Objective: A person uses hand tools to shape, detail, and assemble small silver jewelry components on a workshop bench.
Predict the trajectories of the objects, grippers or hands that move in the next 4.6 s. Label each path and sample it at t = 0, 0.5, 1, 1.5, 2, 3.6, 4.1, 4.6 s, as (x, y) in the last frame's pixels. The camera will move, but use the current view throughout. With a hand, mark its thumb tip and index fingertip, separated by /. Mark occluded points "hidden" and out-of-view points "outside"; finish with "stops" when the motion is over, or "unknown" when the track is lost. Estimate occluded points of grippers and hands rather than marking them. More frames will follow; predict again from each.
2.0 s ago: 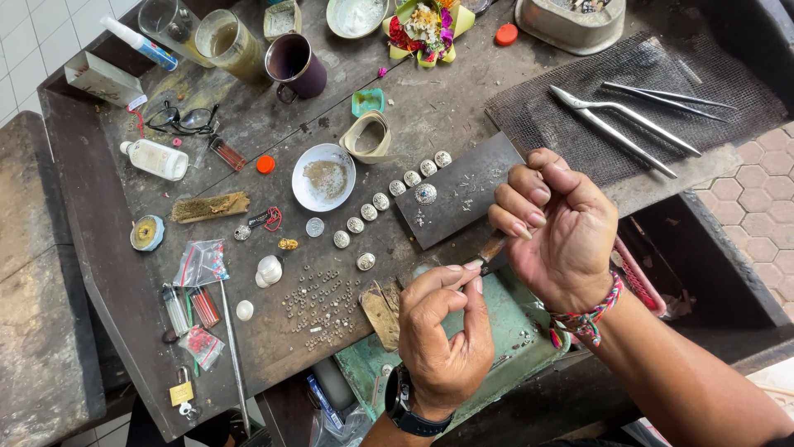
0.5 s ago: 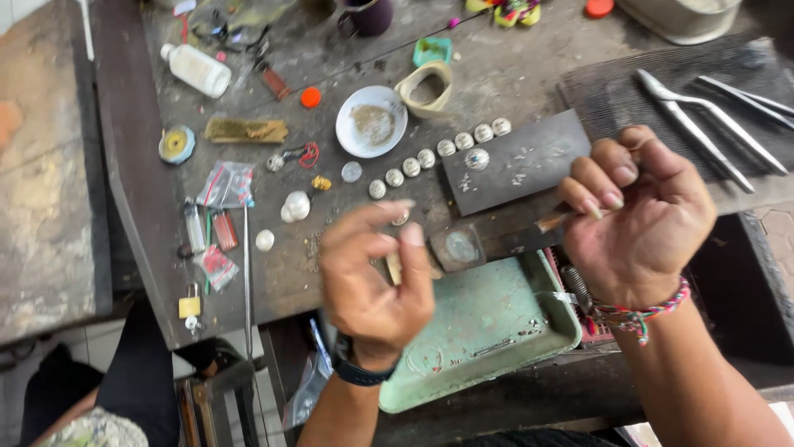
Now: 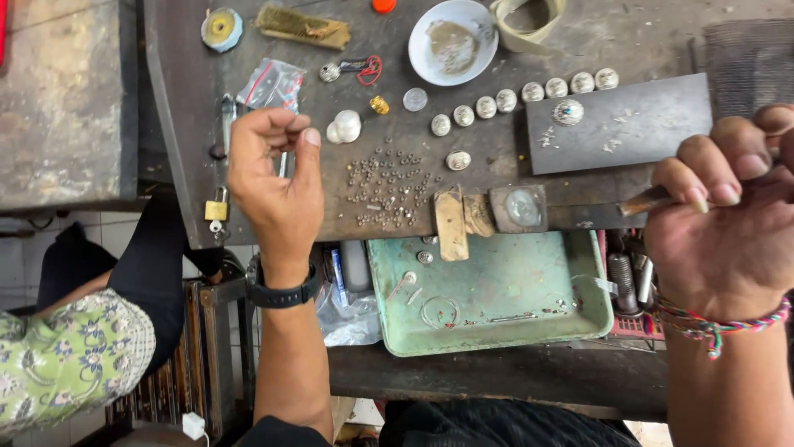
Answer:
brown rod-shaped hand tool: (655, 199) (652, 199) (649, 202) (651, 201) (663, 198) (647, 199) (642, 71) outside
left hand: (306, 129)/(293, 122) (300, 147)/(284, 134) (336, 175)/(333, 155) (502, 166)/(512, 143) (524, 154)/(551, 129) (536, 226)/(520, 195) (530, 229)/(511, 195) (508, 222)/(499, 201)
right hand: (787, 136)/(776, 130) (746, 156)/(753, 182) (746, 159)/(751, 179) outside/(780, 130) outside/(789, 131) (793, 138)/(764, 133) (676, 62)/(701, 3) outside

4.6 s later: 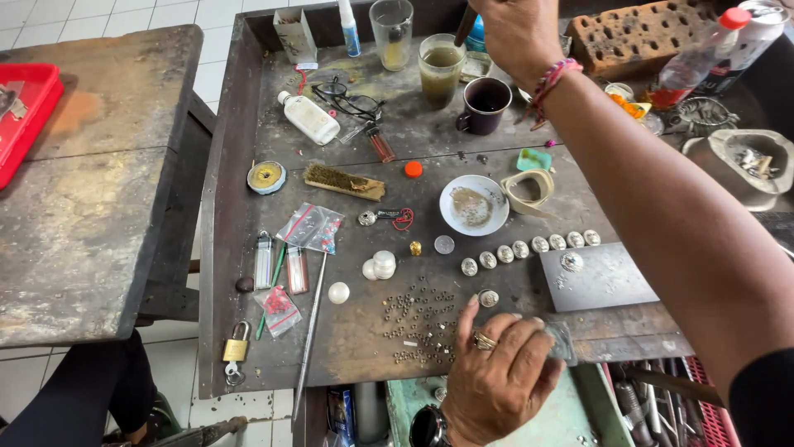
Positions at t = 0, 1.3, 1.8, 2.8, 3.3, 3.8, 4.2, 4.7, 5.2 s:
brown rod-shaped hand tool: (468, 22) (653, 242) (593, 333) hidden hidden (627, 229) (593, 331) (604, 319) hidden
left hand: (564, 358)/(548, 338) (566, 357)/(538, 332) (571, 363)/(538, 332) (558, 362)/(533, 334) (559, 359)/(533, 335) (563, 361)/(534, 356) (568, 363)/(534, 354) (561, 360)/(528, 347) (557, 354)/(526, 346)
right hand: (476, 8)/(484, 13) (676, 274)/(692, 237) (585, 345)/(576, 321) unknown

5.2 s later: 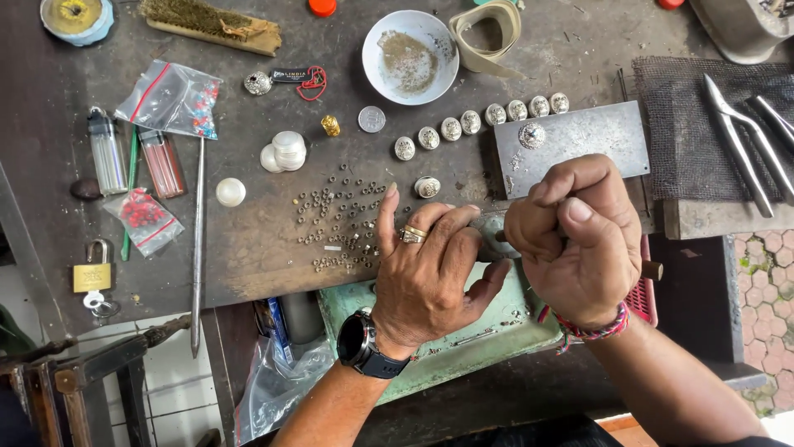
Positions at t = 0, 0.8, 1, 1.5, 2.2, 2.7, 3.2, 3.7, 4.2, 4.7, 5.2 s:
right hand: (570, 213)/(551, 202) (542, 214)/(524, 209) (546, 225)/(533, 222) (574, 208)/(551, 200) (556, 208)/(541, 207) (558, 225)/(548, 225) (556, 222)/(540, 219) (549, 225)/(539, 221) (544, 202)/(532, 197) (551, 215)/(539, 212) (537, 231)/(522, 240)

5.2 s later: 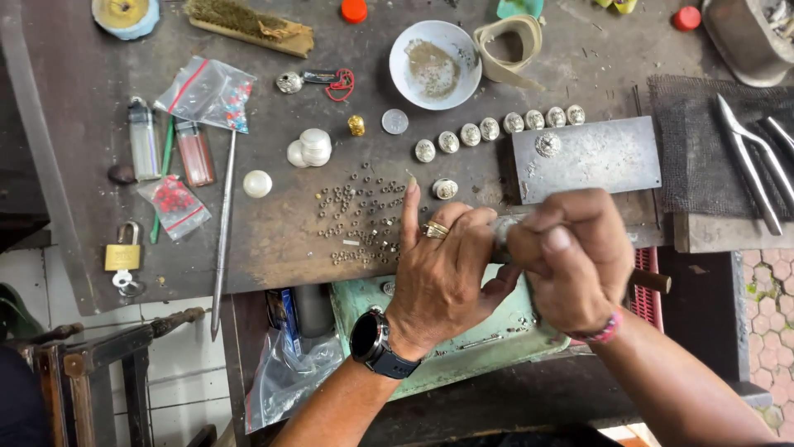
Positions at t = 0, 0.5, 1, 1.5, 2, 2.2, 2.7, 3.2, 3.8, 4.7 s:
right hand: (555, 230)/(540, 238) (562, 204)/(551, 200) (563, 203)/(554, 204) (560, 231)/(549, 235) (558, 226)/(549, 227) (567, 197)/(554, 199) (569, 214)/(557, 213) (568, 241)/(546, 242) (572, 233)/(550, 228) (567, 232)/(553, 226)

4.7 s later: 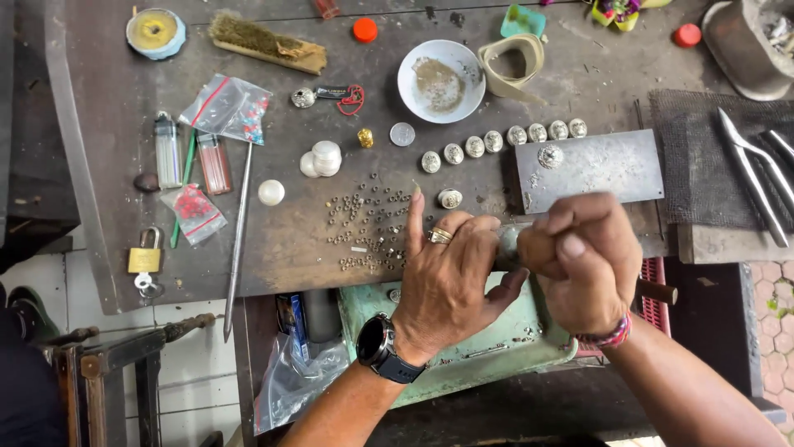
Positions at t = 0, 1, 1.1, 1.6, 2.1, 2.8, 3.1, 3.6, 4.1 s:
left hand: (529, 264)/(495, 250) (540, 279)/(508, 258) (544, 280)/(513, 252) (540, 277)/(511, 252) (533, 274)/(503, 263) (542, 273)/(513, 264) (538, 272)/(510, 265) (533, 280)/(498, 262) (535, 289)/(497, 268)
right hand: (565, 240)/(551, 235) (556, 203)/(543, 202) (564, 239)/(542, 241) (558, 218)/(537, 224) (549, 208)/(529, 216) (561, 223)/(536, 228) (556, 226)/(532, 229) (548, 200)/(529, 203) (555, 217)/(540, 222)

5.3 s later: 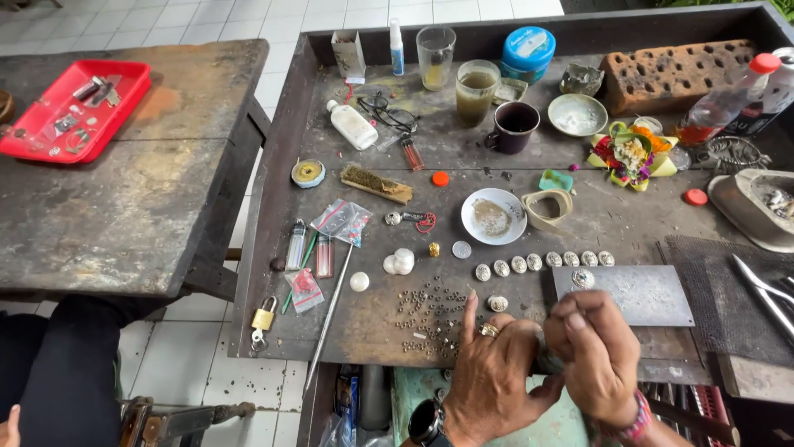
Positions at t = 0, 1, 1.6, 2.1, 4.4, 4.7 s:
left hand: (566, 367)/(534, 351) (561, 360)/(537, 341) (554, 357)/(528, 338) (562, 360)/(530, 341) (551, 324)/(547, 344) (568, 360)/(556, 329)
right hand: (576, 317)/(561, 321) (572, 308)/(560, 310) (573, 316)/(568, 318) (582, 312)/(573, 313) (582, 325)/(567, 319) (591, 322)/(572, 319)

